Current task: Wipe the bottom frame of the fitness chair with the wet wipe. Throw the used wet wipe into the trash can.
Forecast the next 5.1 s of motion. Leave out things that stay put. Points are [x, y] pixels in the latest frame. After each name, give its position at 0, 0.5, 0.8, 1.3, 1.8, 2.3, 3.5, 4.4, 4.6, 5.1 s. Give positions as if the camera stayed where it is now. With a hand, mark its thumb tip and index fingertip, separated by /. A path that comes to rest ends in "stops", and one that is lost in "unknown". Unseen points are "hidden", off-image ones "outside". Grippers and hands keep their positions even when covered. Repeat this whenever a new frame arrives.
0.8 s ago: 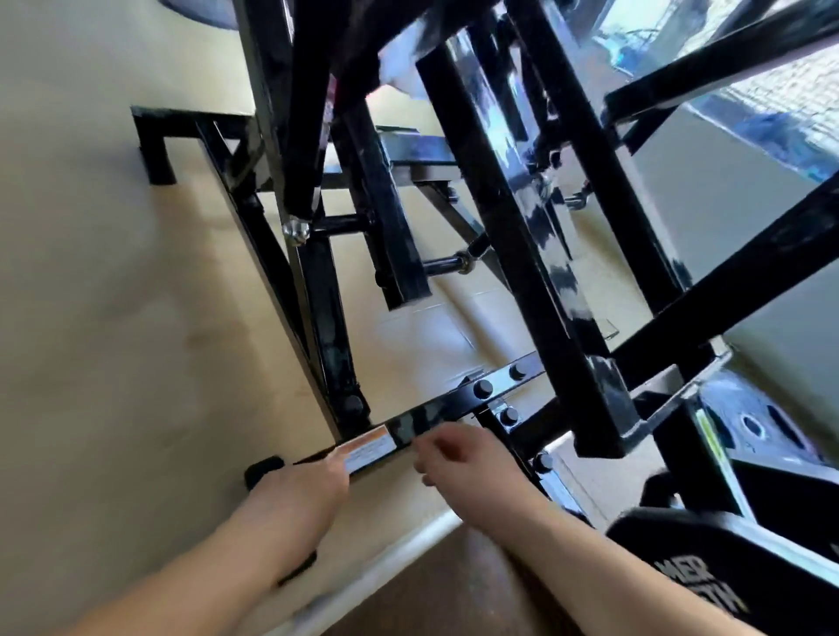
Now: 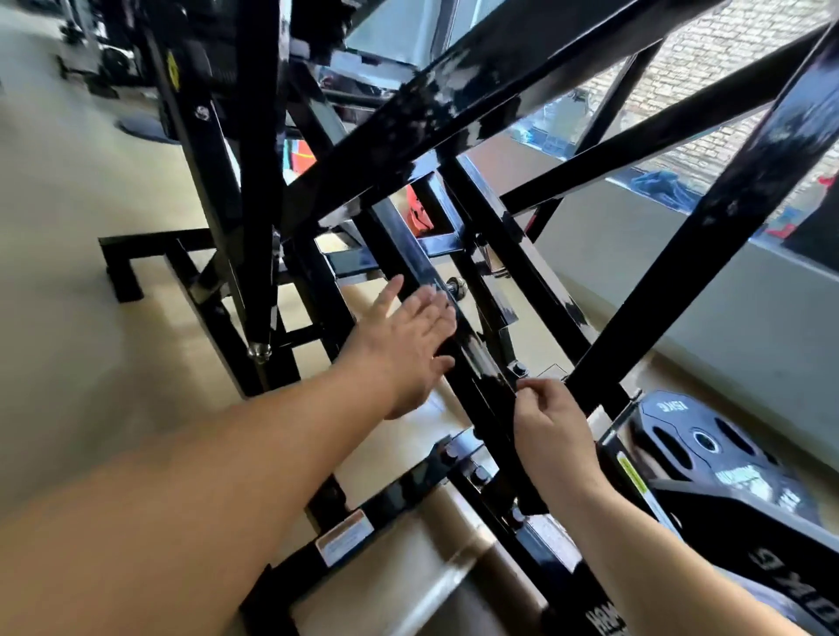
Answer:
white wet wipe: [442, 299] [403, 224] [494, 337] [480, 350] [465, 362] [485, 383] hidden hidden hidden hidden
left hand: [454, 355]/[458, 303] [442, 274]/[429, 235] [501, 395]/[515, 358] [553, 480]/[569, 447] [536, 419]/[508, 361] [482, 433]/[515, 428] unknown
right hand: [525, 391]/[510, 382] [526, 382]/[513, 374] [560, 385]/[544, 392] [575, 392]/[561, 412] [545, 371]/[527, 390] [511, 347]/[499, 335] outside unknown

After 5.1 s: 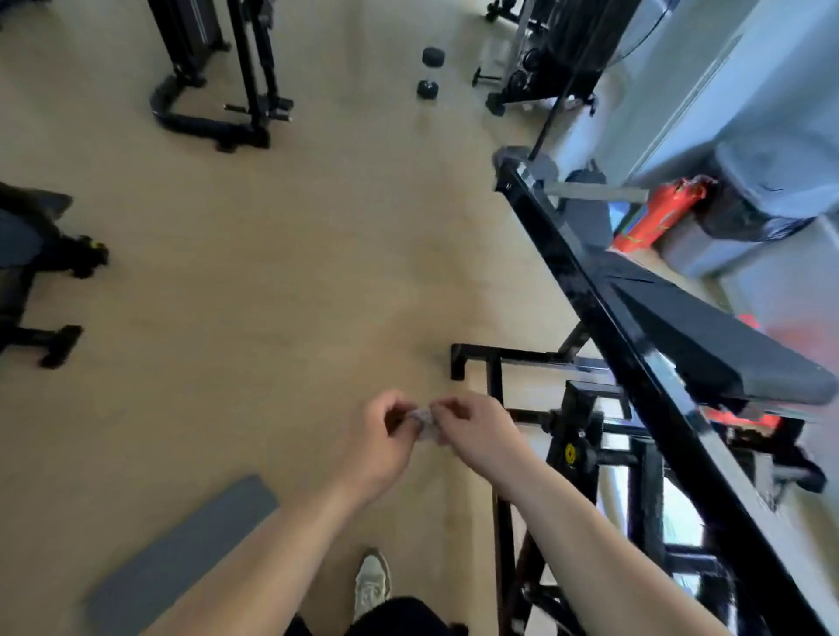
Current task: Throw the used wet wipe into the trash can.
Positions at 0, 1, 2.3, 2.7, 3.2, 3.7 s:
white wet wipe: [422, 420] [479, 77] [712, 60] [772, 101] [768, 160] hidden
left hand: [417, 423]/[419, 422] [480, 82]/[487, 77] [707, 66]/[720, 60] [771, 101]/[776, 99] [761, 158]/[764, 163] [771, 157]/[772, 163]
right hand: [437, 409]/[427, 419] [491, 70]/[488, 74] [724, 56]/[715, 58] [785, 95]/[774, 98] [793, 149]/[792, 146] [797, 151]/[793, 149]

